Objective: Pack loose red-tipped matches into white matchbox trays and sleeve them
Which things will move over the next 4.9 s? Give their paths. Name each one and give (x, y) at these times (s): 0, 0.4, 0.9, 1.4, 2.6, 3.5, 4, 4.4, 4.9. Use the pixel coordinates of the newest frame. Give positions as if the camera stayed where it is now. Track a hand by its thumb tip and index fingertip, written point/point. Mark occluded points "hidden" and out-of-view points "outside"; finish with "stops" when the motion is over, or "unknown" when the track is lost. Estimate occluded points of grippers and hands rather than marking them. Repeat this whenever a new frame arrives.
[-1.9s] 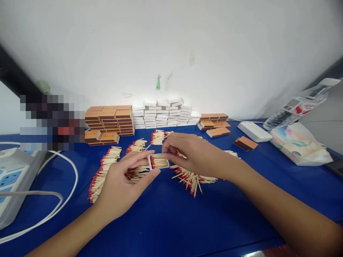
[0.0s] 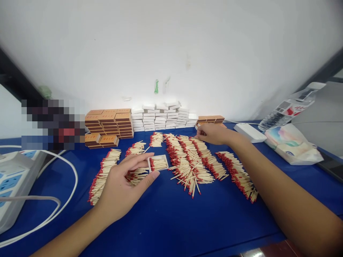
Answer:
right hand: (197, 137)/(201, 139) (196, 136)/(200, 139) (197, 136)/(199, 137) (197, 138)/(198, 139) (192, 136)/(197, 138) (181, 132)/(185, 136) (204, 135)/(205, 139) (200, 135)/(202, 139) (195, 135)/(198, 139)

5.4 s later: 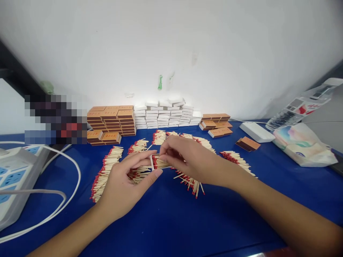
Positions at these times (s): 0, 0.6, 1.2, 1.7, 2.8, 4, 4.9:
red-tipped match: hidden hidden (197, 136) (199, 135) (161, 160) hidden hidden
right hand: (163, 156)/(166, 159) (185, 131)/(187, 134) (205, 136)/(203, 138) (205, 135)/(205, 137) (170, 164)/(169, 166) (203, 133)/(202, 135) (194, 131)/(196, 134)

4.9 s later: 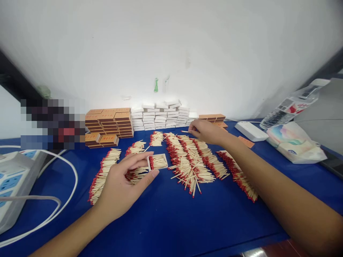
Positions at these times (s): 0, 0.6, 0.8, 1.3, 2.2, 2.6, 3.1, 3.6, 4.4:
red-tipped match: (186, 131) (158, 157) (158, 158) hidden hidden hidden hidden hidden hidden
right hand: (191, 132)/(192, 134) (167, 154)/(168, 159) (165, 156)/(165, 160) (188, 130)/(189, 133) (184, 133)/(184, 137) (189, 134)/(190, 137) (186, 135)/(188, 138) (189, 134)/(189, 137) (184, 133)/(186, 136)

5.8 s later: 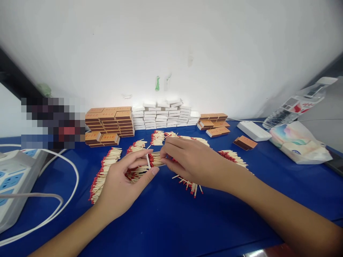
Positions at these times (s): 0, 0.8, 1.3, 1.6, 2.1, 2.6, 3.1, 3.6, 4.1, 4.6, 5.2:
orange matchbox sleeve: (247, 142) (247, 142) (247, 142) (247, 142) (247, 142) (247, 142) (247, 142) (247, 142) (249, 136) (176, 151) (175, 155)
right hand: (164, 159)/(167, 162) (164, 160)/(166, 162) (163, 160)/(157, 164) (163, 160)/(157, 162) (162, 159)/(159, 160) (161, 160)/(162, 160) (163, 154)/(165, 155) (233, 122)/(240, 124) (240, 135)/(246, 130) (179, 159)/(172, 147) (175, 165)/(169, 151)

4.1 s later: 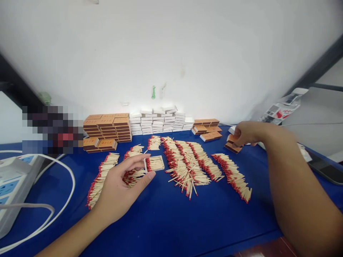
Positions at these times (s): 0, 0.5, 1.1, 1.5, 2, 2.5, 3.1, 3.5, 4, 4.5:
white matchbox tray: (154, 163) (152, 160) (153, 161) (152, 158) (152, 162) (152, 177) (152, 179) (145, 186) (143, 188) hidden
orange matchbox sleeve: (236, 140) (171, 154) (170, 157) (170, 154) (166, 157) (157, 172) (158, 174) (153, 182) (152, 185) (209, 119)
left hand: (154, 172)/(148, 157) (151, 169)/(144, 155) (152, 170)/(145, 156) (152, 170)/(145, 156) (155, 171)/(149, 157) (162, 192)/(156, 165) (159, 193)/(158, 161) (154, 195)/(160, 166) (153, 197)/(160, 170) (156, 177)/(161, 163)
right hand: (231, 139)/(236, 134) (175, 162)/(168, 151) (171, 168)/(165, 155) (170, 166)/(166, 154) (166, 168)/(161, 152) (161, 181)/(146, 166) (162, 178)/(144, 167) (154, 189)/(143, 174) (152, 197)/(141, 181) (203, 128)/(202, 120)

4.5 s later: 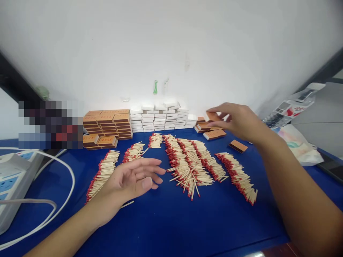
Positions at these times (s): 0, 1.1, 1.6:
orange matchbox sleeve: (214, 116) (217, 124) (216, 126)
left hand: (156, 179)/(162, 163) (156, 181)/(162, 171) (154, 181)/(162, 172)
right hand: (207, 126)/(206, 117) (212, 127)/(212, 123) (218, 128)/(230, 134)

